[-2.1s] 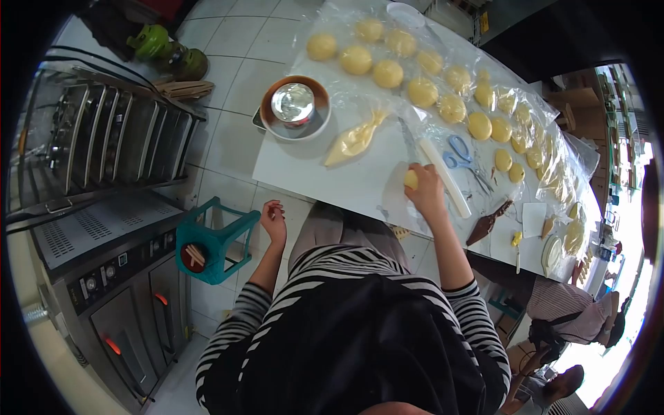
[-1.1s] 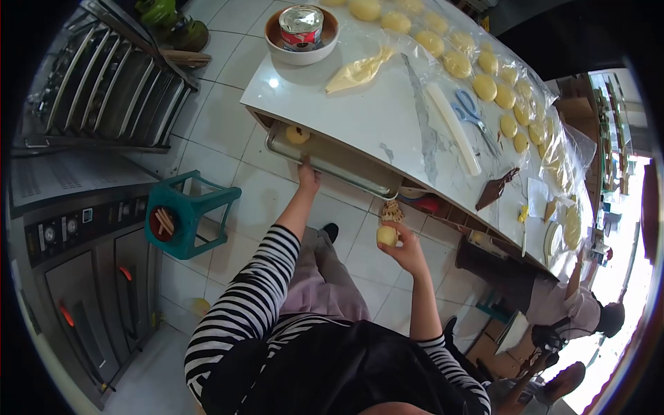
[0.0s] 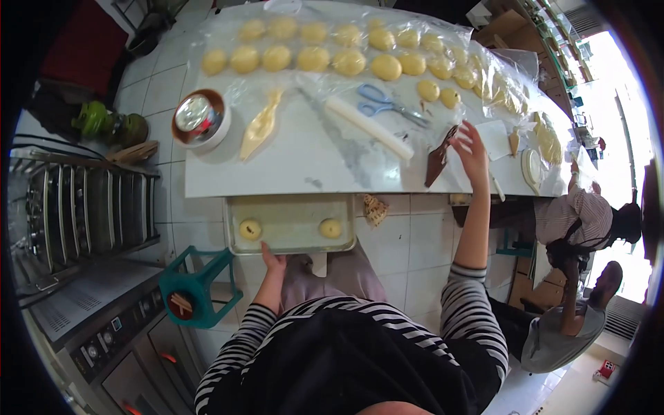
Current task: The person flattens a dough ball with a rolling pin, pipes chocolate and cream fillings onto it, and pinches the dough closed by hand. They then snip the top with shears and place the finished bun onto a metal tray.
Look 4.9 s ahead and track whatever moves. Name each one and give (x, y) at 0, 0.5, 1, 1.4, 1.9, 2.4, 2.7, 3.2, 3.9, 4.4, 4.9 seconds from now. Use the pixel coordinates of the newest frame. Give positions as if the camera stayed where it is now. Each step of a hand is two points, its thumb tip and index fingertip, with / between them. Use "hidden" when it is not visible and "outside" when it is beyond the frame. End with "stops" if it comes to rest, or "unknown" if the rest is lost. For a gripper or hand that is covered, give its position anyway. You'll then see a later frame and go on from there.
filled dough bun: (449, 98) (452, 94) (473, 111) (292, 219) (288, 223) (290, 217) stops
filled dough bun: (428, 90) (428, 90) (428, 90) (428, 90) (428, 90) (428, 90) (426, 90) (439, 91) (259, 207) (250, 194) hidden
left hand: (261, 239)/(268, 232) (257, 245)/(265, 235) (260, 244)/(267, 236) (267, 260)/(275, 254) unknown
right hand: (450, 139)/(463, 120) (450, 101)/(446, 86) (480, 111)/(469, 97) (290, 230)/(285, 215) (289, 231)/(277, 212) (296, 246)/(279, 229) (426, 87)/(435, 66) (443, 83)/(438, 78) (256, 214)/(249, 201) (247, 202)/(238, 185) (266, 243)/(256, 215)

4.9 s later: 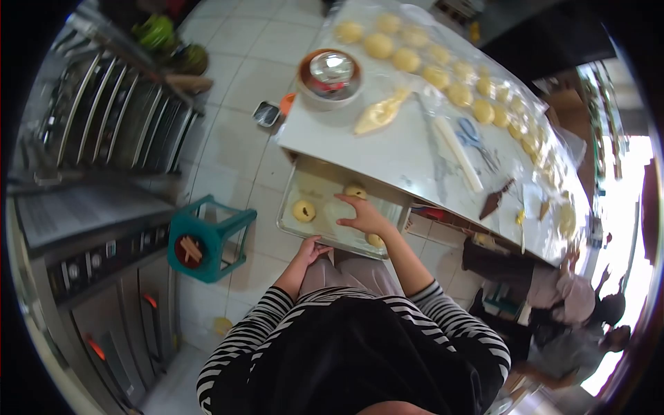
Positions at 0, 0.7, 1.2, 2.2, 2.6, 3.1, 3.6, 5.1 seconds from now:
metal baking tray: (340, 210) (354, 187) hidden hidden hidden hidden hidden hidden
white rolling pin: hidden (478, 152) (517, 198) (524, 194) (525, 191) (537, 206) (516, 202) (418, 126)
cream piping bag: (379, 114) (379, 114) (403, 111) (522, 189) stops
blue-handled shears: (476, 142) (476, 142) (476, 142) (476, 142) (503, 158) (507, 156) (512, 158) (512, 158)
left hand: (319, 233)/(324, 232) (325, 174)/(322, 174) (387, 124)/(384, 101) (471, 158)/(483, 136) (489, 155)/(493, 148) (504, 155)/(510, 151) (513, 192)/(519, 190) (437, 140)/(426, 148)
right hand: (340, 219)/(339, 190) (480, 179)/(486, 171) (510, 212)/(520, 209) (513, 210)/(524, 204) (514, 207)/(525, 202) (525, 215)/(532, 213) (519, 222)/(526, 210) (524, 229)/(528, 225)

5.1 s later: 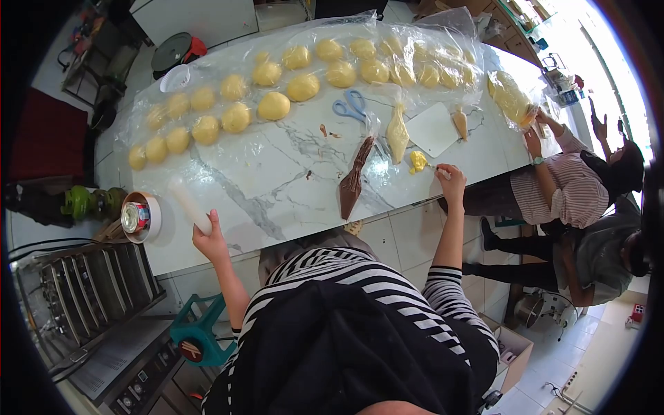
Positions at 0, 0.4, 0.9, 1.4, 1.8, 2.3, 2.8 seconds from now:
white rolling pin: (193, 209) (193, 210) (185, 217) (152, 226) (172, 232) (171, 234) (154, 258)
left hand: (211, 207)/(212, 219) (211, 210)/(213, 221) (203, 219)/(205, 228) (169, 233)/(174, 240) (188, 241)/(190, 246) (189, 242)/(190, 247) (176, 255)/(177, 257)
right hand: (438, 171)/(440, 164) (412, 172)/(416, 169) (408, 186)/(408, 183) (218, 218)/(212, 194) (214, 234)/(202, 209) (223, 230)/(208, 212) (210, 214)/(198, 186)

